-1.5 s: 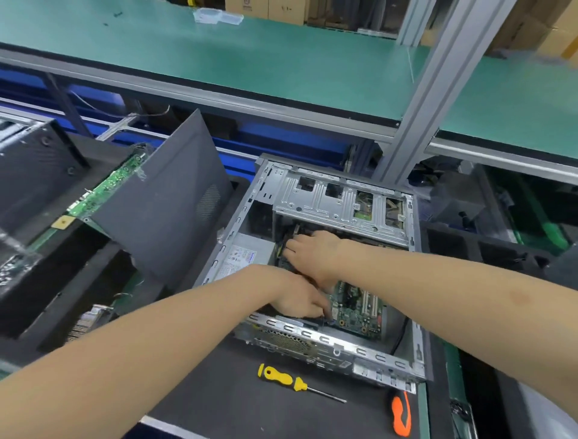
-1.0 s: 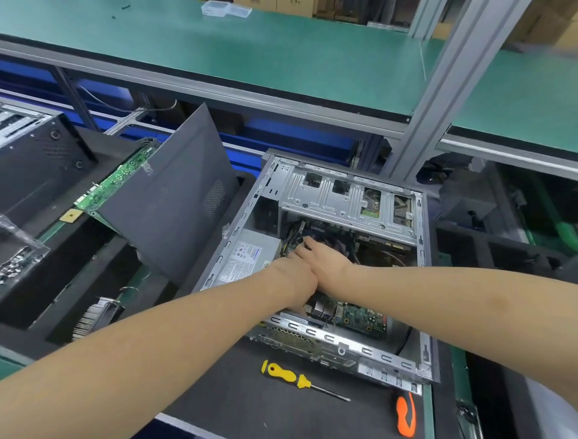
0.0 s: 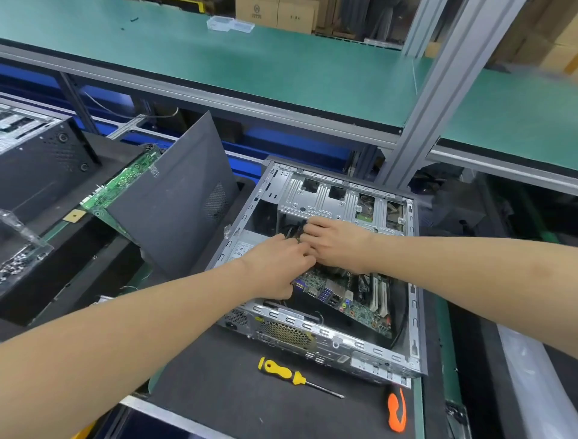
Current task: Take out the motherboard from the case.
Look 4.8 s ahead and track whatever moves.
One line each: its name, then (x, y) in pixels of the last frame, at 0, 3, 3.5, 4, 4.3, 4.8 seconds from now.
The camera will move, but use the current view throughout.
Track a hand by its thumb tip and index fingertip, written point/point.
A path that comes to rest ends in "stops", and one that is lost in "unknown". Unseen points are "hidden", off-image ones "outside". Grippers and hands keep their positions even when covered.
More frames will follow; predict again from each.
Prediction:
green motherboard with cooling fan: (341, 282) hidden (315, 271) (316, 268) (317, 246) (341, 255)

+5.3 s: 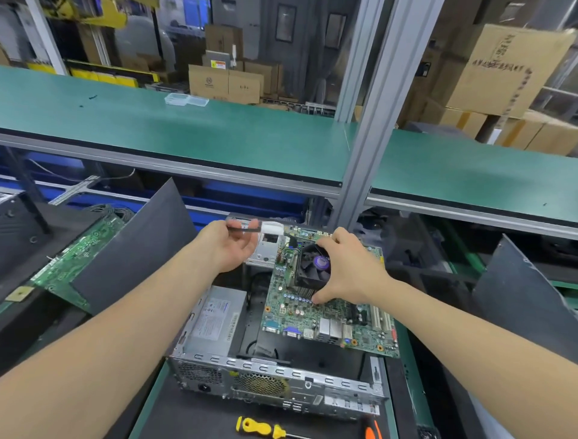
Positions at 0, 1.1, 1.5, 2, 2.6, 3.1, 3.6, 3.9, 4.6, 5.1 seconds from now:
green motherboard with cooling fan: (325, 300) (334, 303) (297, 332) (286, 347) (279, 349) stops
left hand: (232, 230)/(237, 226) (272, 308)/(283, 316) (244, 258)/(254, 259) (230, 298)/(249, 284) (226, 313)/(231, 288) (229, 307)/(222, 274) (229, 306)/(225, 280) (228, 306)/(225, 281) (227, 307)/(229, 280) (231, 298)/(245, 287)
right hand: (309, 300)/(317, 241) (319, 305)/(324, 239) (276, 334)/(283, 269) (260, 351)/(267, 281) (225, 268)/(250, 284) (222, 297)/(235, 284) (219, 295)/(229, 290) (224, 294)/(231, 292) (215, 267)/(232, 274) (244, 275)/(256, 285)

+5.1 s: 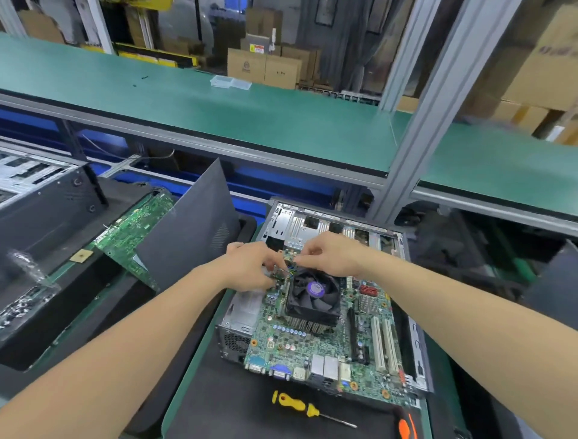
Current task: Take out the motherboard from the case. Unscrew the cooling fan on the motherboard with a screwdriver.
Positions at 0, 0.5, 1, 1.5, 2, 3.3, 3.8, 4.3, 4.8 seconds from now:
green motherboard with cooling fan: (325, 330) (322, 333) (291, 334) (293, 323) stops
yellow-handled screwdriver: (305, 408) (305, 408) (305, 408) (305, 408) (305, 408) (316, 409) (213, 421) (347, 243) (334, 231)
left hand: (278, 278)/(291, 269) (271, 289)/(273, 284) (245, 284)/(249, 278) (237, 261)/(248, 263) (296, 245)/(307, 244) (243, 418)/(253, 406) (159, 360)/(174, 356) (297, 267)/(313, 253) (306, 262)/(316, 270)
right hand: (292, 257)/(304, 268) (305, 330)/(296, 277) (271, 326)/(270, 269) (259, 314)/(264, 254) (302, 261)/(308, 265) (296, 421)/(292, 385) (199, 436)/(197, 411) (345, 211)/(356, 207) (331, 206)/(338, 205)

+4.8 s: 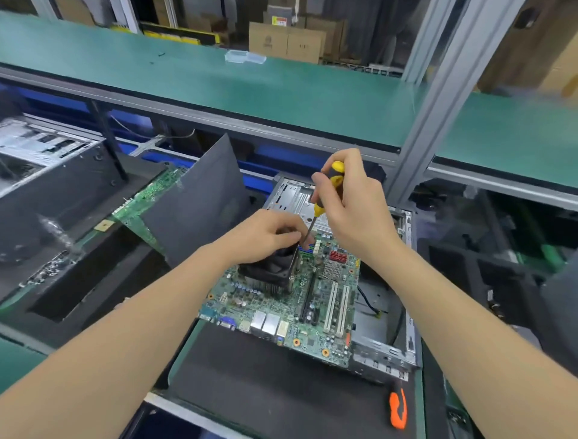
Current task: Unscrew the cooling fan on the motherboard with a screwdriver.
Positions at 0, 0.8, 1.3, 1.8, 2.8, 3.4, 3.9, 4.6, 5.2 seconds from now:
yellow-handled screwdriver: (322, 201) (314, 210) (307, 215) (312, 219) (318, 210) (316, 213) (316, 210) (306, 210) (317, 208)
left hand: (298, 234)/(308, 242) (296, 238)/(309, 247) (315, 241)/(293, 251) (317, 243)/(306, 260) (320, 245)/(312, 262) (313, 241)/(305, 262) (316, 240)/(306, 262) (316, 241)/(305, 264) (315, 238)/(307, 258)
right hand: (318, 175)/(326, 174) (309, 186)/(317, 183) (295, 195)/(314, 194) (304, 189)/(322, 191) (306, 223)/(312, 215) (282, 183)/(313, 191) (303, 179)/(339, 194) (321, 197)/(316, 192) (295, 162)/(342, 184)

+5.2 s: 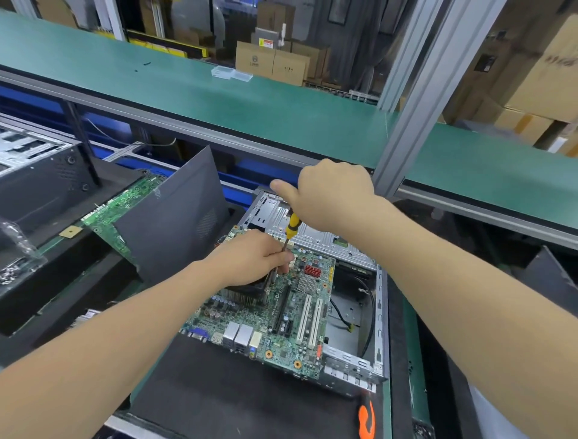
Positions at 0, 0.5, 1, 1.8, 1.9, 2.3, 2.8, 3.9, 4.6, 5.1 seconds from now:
right hand: (275, 177)/(318, 200) (288, 203)/(310, 198) (287, 214)/(285, 215) (278, 222)/(291, 211) (287, 224)/(292, 214) (297, 222)/(286, 202) (278, 212)/(307, 216) (278, 202)/(297, 210) (302, 225)/(295, 220) (282, 204)/(300, 209)

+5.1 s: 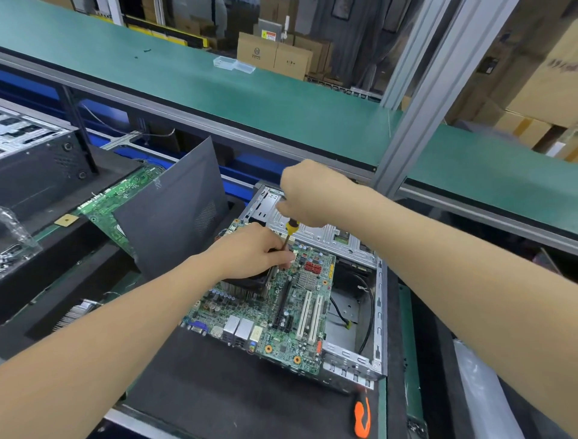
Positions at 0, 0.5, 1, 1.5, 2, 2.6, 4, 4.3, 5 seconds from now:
yellow-handled screwdriver: (293, 224) (287, 224) (289, 222) (296, 221) (302, 240) (249, 213) (217, 218) (217, 225) (212, 229)
left hand: (295, 251)/(282, 267) (293, 251)/(280, 267) (285, 255)/(284, 267) (270, 246)/(288, 259) (267, 263)/(287, 264) (259, 238)/(271, 240) (249, 241)/(258, 233) (256, 242)/(265, 239) (229, 245)/(225, 249)
right hand: (286, 199)/(305, 204) (301, 223)/(293, 226) (274, 202)/(299, 204) (288, 221)/(287, 212) (297, 228)/(304, 237) (249, 197)/(253, 207) (210, 207)/(217, 212) (199, 214)/(235, 215) (208, 236)/(210, 228)

